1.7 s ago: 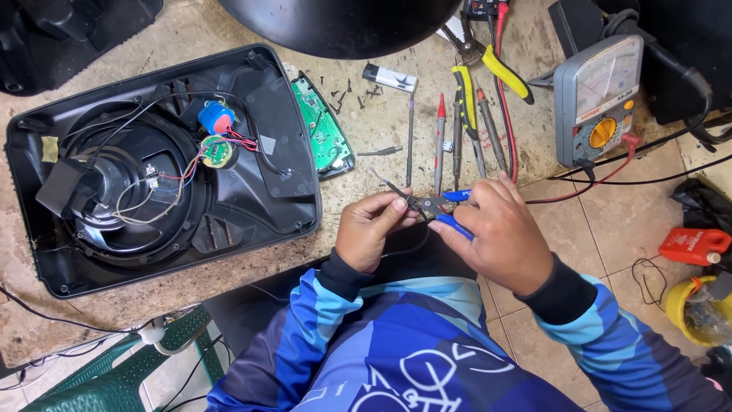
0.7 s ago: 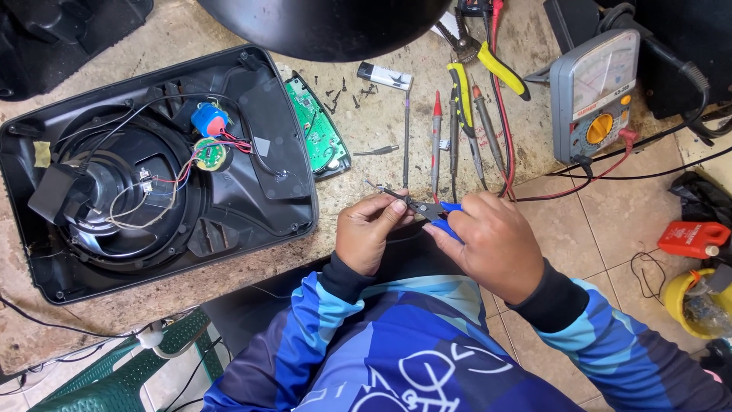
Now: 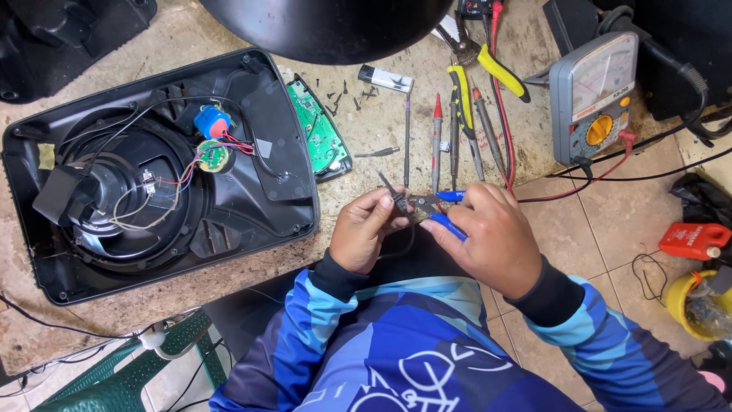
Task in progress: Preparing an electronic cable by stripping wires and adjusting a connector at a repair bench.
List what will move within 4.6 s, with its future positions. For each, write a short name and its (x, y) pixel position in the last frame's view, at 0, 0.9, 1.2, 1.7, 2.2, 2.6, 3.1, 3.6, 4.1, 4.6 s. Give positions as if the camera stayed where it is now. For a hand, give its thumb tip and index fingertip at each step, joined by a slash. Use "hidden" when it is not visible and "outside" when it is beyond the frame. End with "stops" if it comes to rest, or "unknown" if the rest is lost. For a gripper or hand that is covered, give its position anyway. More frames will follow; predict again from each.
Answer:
right hand: (429, 226)/(449, 220) (426, 224)/(443, 216) (427, 223)/(444, 215) (425, 225)/(443, 219) (427, 225)/(448, 225) (427, 232)/(443, 223) (434, 230)/(453, 226) (424, 228)/(444, 219) (427, 230)/(446, 237) (425, 232)/(445, 228)

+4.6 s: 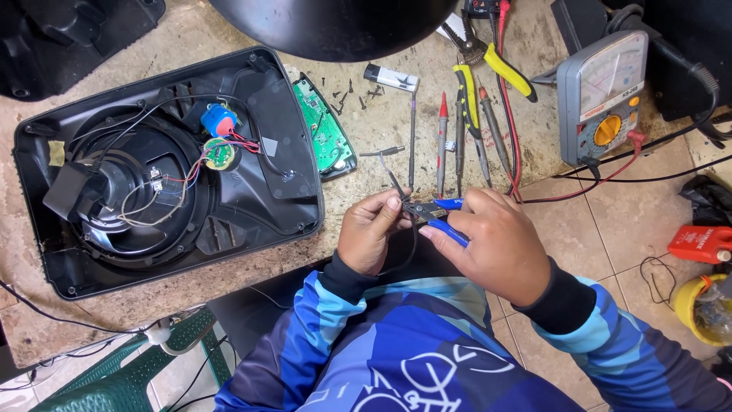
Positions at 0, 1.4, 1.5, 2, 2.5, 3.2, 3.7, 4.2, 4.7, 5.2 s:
left hand: (397, 197)/(404, 188) (396, 198)/(405, 193) (396, 200)/(404, 193) (398, 201)/(400, 191) (401, 204)/(400, 199) (386, 198)/(397, 191) (395, 201)/(405, 193) (401, 202)/(409, 195) (407, 210)/(409, 190) (414, 213)/(403, 195)
right hand: (429, 231)/(449, 228) (433, 225)/(449, 212) (432, 228)/(450, 217) (430, 232)/(448, 223) (429, 231)/(445, 230) (437, 229)/(460, 222) (434, 223)/(455, 216) (438, 223)/(456, 213) (438, 219)/(457, 210) (433, 230)/(449, 233)

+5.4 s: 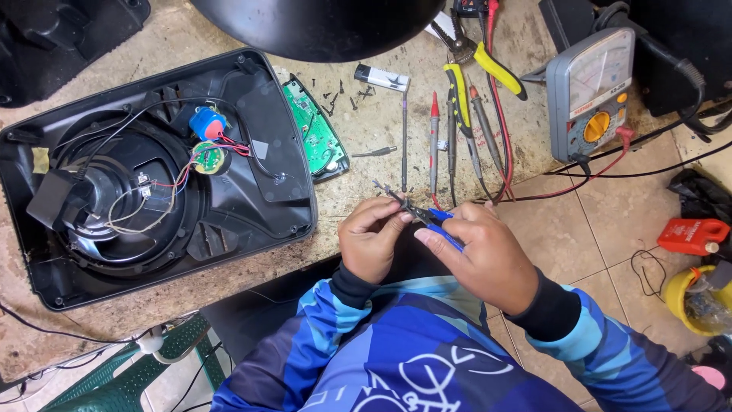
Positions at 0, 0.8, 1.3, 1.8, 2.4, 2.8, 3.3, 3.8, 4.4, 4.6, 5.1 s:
blue-handled flush cutters: (433, 221) (438, 235) (435, 238) (454, 175) (443, 170) stops
black cable with strain relief: (406, 205) (414, 218) (411, 219) (393, 205) (390, 199) (397, 205) (413, 215) (418, 214) (414, 210) (408, 216) (410, 222)
left hand: (411, 214)/(398, 205) (410, 212)/(414, 217) (406, 213)/(409, 219) (390, 213)/(386, 197) (393, 212)/(382, 202) (401, 210)/(397, 208) (406, 217)/(410, 213) (407, 214)/(412, 213) (412, 220)/(407, 194) (412, 225)/(411, 201) (408, 219)/(410, 215)
right hand: (428, 235)/(444, 246) (434, 245)/(456, 272) (433, 244)/(457, 270) (446, 196)/(463, 196) (403, 217)/(398, 207) (406, 220)/(401, 211) (423, 228)/(425, 250) (428, 233)/(414, 242) (426, 225)/(417, 234) (421, 234)/(414, 248) (409, 208)/(410, 210)

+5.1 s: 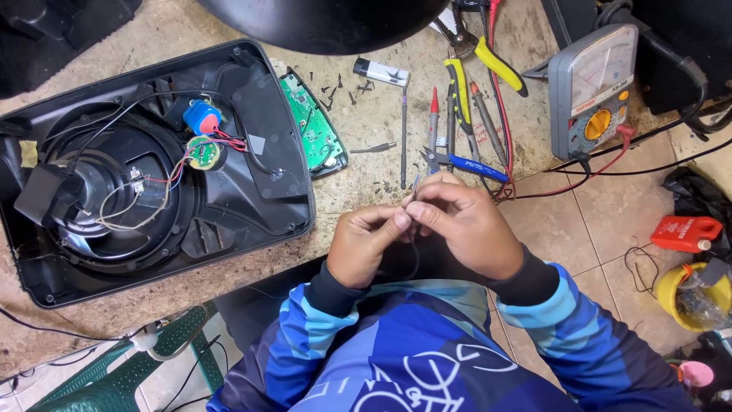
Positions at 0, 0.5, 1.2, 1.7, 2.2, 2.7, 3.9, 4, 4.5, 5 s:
black cable with strain relief: (411, 220) (403, 223) (400, 216) (410, 230) (418, 278) (411, 257) (397, 224) (397, 222) (386, 194) (382, 190)
left hand: (408, 216)/(410, 213) (397, 208)/(406, 218) (389, 204)/(403, 212) (407, 245)/(410, 244) (413, 292)/(420, 296) (401, 273)/(406, 268) (386, 213)/(396, 219) (385, 212)/(394, 216) (375, 188)/(381, 182) (370, 184)/(376, 180)
right hand: (410, 206)/(410, 207) (401, 206)/(402, 209) (401, 214)/(401, 201) (404, 237)/(408, 242) (419, 286)/(420, 282) (405, 266)/(421, 267) (412, 233)/(404, 224) (412, 232)/(404, 224) (430, 201)/(460, 176) (450, 193)/(463, 181)

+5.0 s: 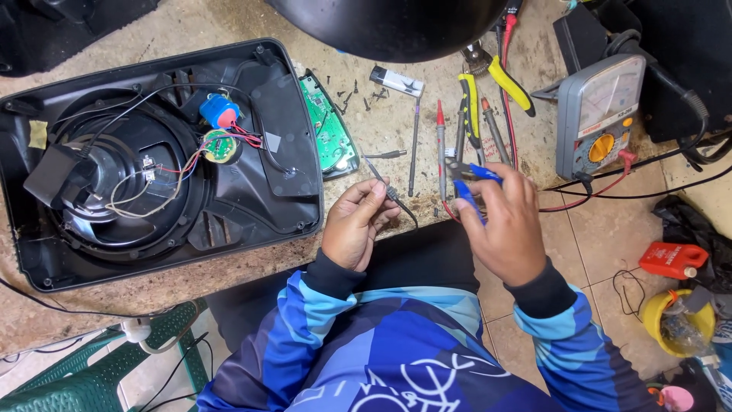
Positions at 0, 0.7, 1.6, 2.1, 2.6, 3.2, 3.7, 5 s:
blue-handled flush cutters: (465, 177) (433, 220) (422, 224) (425, 228) (427, 228) (431, 222) (439, 235) (434, 235)
black cable with strain relief: (391, 193) (398, 201) (403, 203) (402, 208) (406, 205) (407, 205) (412, 224) (405, 216)
left hand: (380, 187)/(386, 184) (390, 193)/(394, 188) (393, 194)/(400, 189) (410, 224)/(403, 220) (414, 223)/(405, 216) (406, 222)/(407, 217) (413, 243)/(413, 233) (396, 202)/(405, 197)
right hand: (459, 201)/(472, 190) (429, 231)/(443, 234) (431, 223)/(442, 258) (432, 230)/(437, 257) (431, 230)/(431, 258) (436, 227)/(439, 248) (450, 237)/(466, 262) (435, 242)/(443, 254)

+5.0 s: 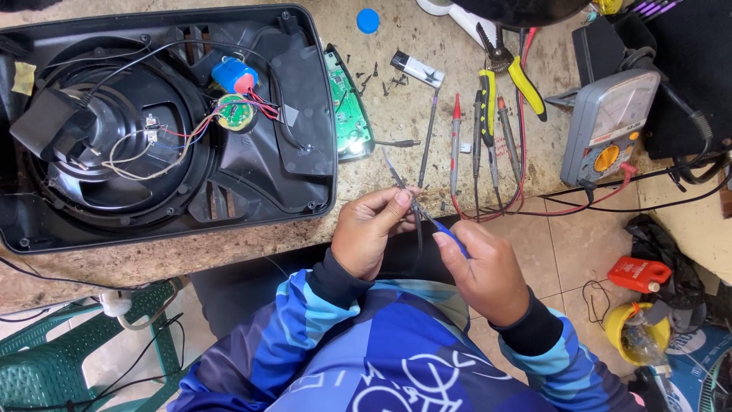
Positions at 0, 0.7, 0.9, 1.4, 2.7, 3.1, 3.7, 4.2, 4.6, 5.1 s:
blue-handled flush cutters: (440, 228) (439, 231) (448, 221) (445, 218) (465, 211) (444, 224) (448, 225) (470, 210) (451, 229) (483, 258)
black cable with strain relief: (414, 206) (406, 204) (417, 196) (416, 194) (437, 194) (429, 194) (432, 202) (435, 197) (438, 203) (444, 218)
left hand: (407, 191)/(414, 188) (403, 192)/(417, 196) (412, 194)/(418, 181) (413, 207)/(411, 185) (424, 201)/(433, 187) (412, 198)/(424, 188) (413, 202)/(429, 196) (434, 210)/(440, 185) (430, 202)/(446, 193) (437, 223)/(454, 224)
right hand: (443, 235)/(448, 247) (444, 235)/(444, 256) (446, 231)/(456, 240) (451, 219)/(453, 248) (456, 225)/(477, 181) (466, 240)/(427, 242) (465, 247)/(435, 229) (466, 227)/(465, 180) (468, 230)/(433, 253) (496, 296)/(472, 299)

